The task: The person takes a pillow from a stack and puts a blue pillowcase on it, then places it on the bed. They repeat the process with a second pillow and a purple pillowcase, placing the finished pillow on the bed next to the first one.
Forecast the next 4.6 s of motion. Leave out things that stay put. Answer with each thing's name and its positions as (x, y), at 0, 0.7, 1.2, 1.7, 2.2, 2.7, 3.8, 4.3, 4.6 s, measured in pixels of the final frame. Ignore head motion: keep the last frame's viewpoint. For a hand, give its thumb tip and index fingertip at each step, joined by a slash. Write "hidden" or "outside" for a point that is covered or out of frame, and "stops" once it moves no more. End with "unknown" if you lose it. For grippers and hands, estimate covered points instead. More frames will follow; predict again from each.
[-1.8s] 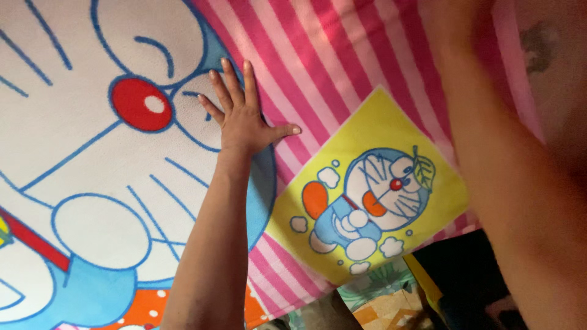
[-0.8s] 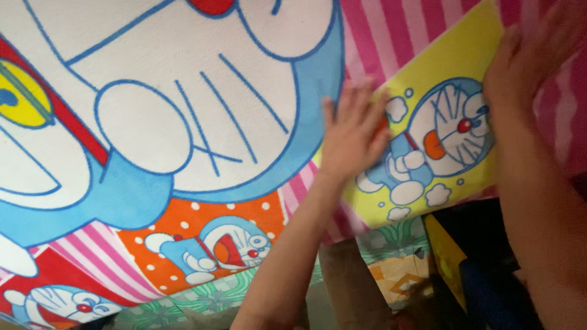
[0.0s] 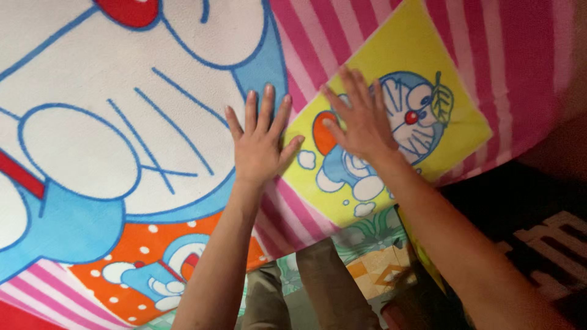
left hand: (302, 138)/(284, 96) (60, 319)/outside unknown
right hand: (327, 122)/(325, 86) (298, 221)/(327, 165) outside unknown

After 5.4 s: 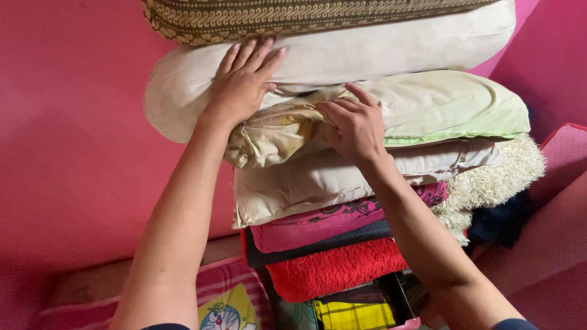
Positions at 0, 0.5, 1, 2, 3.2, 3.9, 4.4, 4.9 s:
stained beige pillow: (376, 115) (373, 133) (368, 160) (360, 157) (374, 197) (463, 233) (459, 251) (456, 316)
left hand: (272, 83)/(283, 47) (284, 101)/(290, 68) (304, 103)/(290, 65) (314, 104)/(297, 66) (304, 90)/(297, 76) (306, 100)/(294, 76) (312, 102)/(297, 78) (388, 144)/(371, 117)
right hand: (325, 116)/(318, 107) (441, 77)/(449, 71) (395, 128)/(390, 90) (360, 89)/(361, 86) (457, 81)/(453, 81) outside/(582, 105) (569, 123)/(560, 123) (531, 193)/(523, 191)

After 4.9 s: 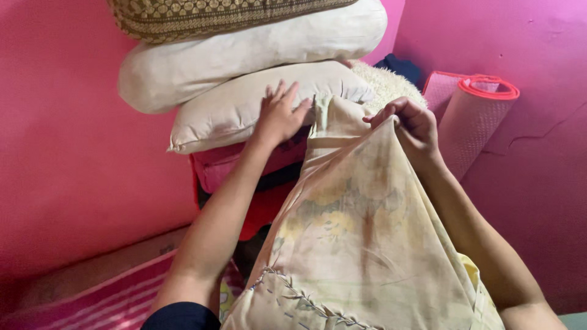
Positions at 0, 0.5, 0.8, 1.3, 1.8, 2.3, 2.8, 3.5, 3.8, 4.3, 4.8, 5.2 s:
stained beige pillow: (362, 229) outside outside outside outside outside outside outside outside outside outside outside
blue pillowcase: hidden (310, 226) (310, 226) (310, 226) (310, 226) (310, 226) (310, 226) (310, 226) (305, 218) (320, 221) (321, 263) (272, 309)
left hand: (309, 102)/(297, 82) (309, 254)/(307, 241) outside outside outside outside outside outside outside outside outside outside
right hand: (390, 115)/(388, 116) (322, 273)/(321, 275) outside outside outside outside outside (309, 236)/(313, 217) (302, 211)/(302, 200) (333, 232)/(334, 234) (316, 254)/(320, 257) (237, 279)/(239, 286)

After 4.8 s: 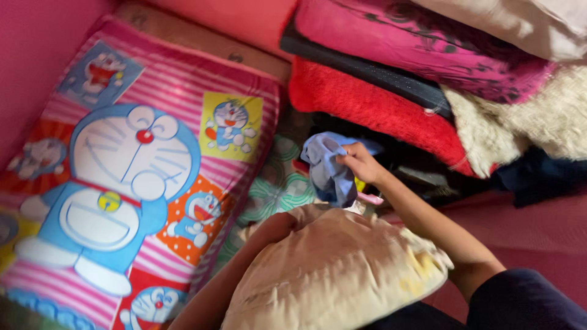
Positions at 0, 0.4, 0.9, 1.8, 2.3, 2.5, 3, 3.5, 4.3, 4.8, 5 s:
stained beige pillow: (330, 268) (298, 279) outside outside outside outside outside outside outside outside outside
blue pillowcase: (328, 165) (252, 162) (29, 245) outside outside outside outside outside outside outside outside
left hand: (292, 229)/(295, 228) (244, 229)/(248, 234) outside outside outside outside outside outside outside outside outside
right hand: (339, 160)/(340, 166) (249, 121)/(246, 129) (31, 144)/(28, 150) outside outside outside outside outside outside outside outside

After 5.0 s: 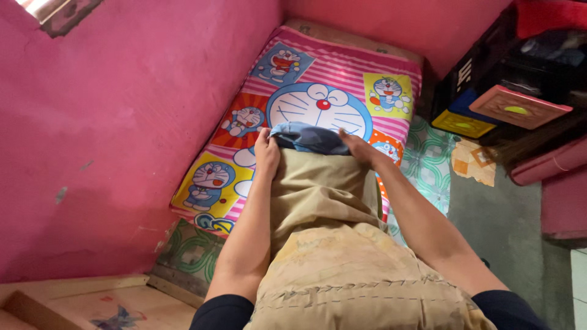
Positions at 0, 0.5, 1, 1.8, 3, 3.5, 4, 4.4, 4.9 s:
stained beige pillow: (339, 252) (345, 259) (343, 256) (321, 276) (331, 272) (335, 271) (336, 270) (332, 274) (331, 278)
blue pillowcase: (308, 139) (339, 132) (332, 131) (331, 148) (356, 152) (335, 133) (295, 121) (334, 151) (346, 141)
left hand: (273, 136)/(277, 134) (310, 127)/(309, 121) (303, 119)/(301, 118) (335, 130)/(340, 118) (333, 122)/(342, 109) (305, 82)/(300, 81) (341, 104)/(342, 88) (322, 154)/(311, 142) (312, 150)/(308, 156)
right hand: (337, 131)/(333, 137) (364, 120)/(365, 117) (345, 142)/(344, 128) (350, 113)/(345, 104) (413, 122)/(419, 125) (375, 138)/(381, 126) (344, 115)/(353, 96) (349, 101)/(351, 77) (376, 99)/(375, 86)

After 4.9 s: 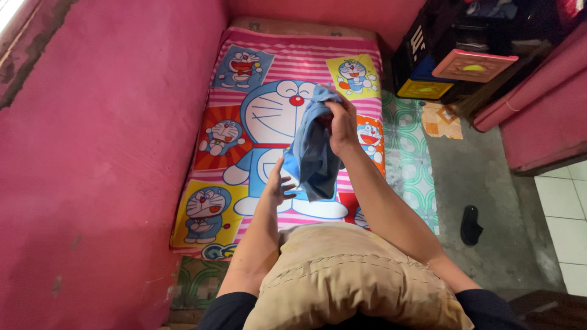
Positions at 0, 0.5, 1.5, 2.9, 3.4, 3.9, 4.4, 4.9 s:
stained beige pillow: (344, 275) (346, 280) (343, 281) (342, 284) (340, 245) (330, 247) (321, 240) (320, 247)
blue pillowcase: (314, 148) (300, 147) (305, 166) (291, 208) (323, 129) (317, 130) (263, 134) (303, 154)
left hand: (285, 161)/(283, 166) (278, 170)/(276, 171) (290, 139)/(288, 137) (265, 223)/(265, 228) (294, 141)/(299, 138) (274, 139)/(284, 144) (242, 139)/(233, 130) (249, 163)/(256, 153)
right hand: (328, 100)/(322, 88) (329, 107)/(322, 105) (332, 151)/(331, 149) (300, 193)/(297, 188) (363, 123)/(364, 117) (359, 145)/(353, 151) (353, 140)/(346, 135) (370, 158)/(371, 150)

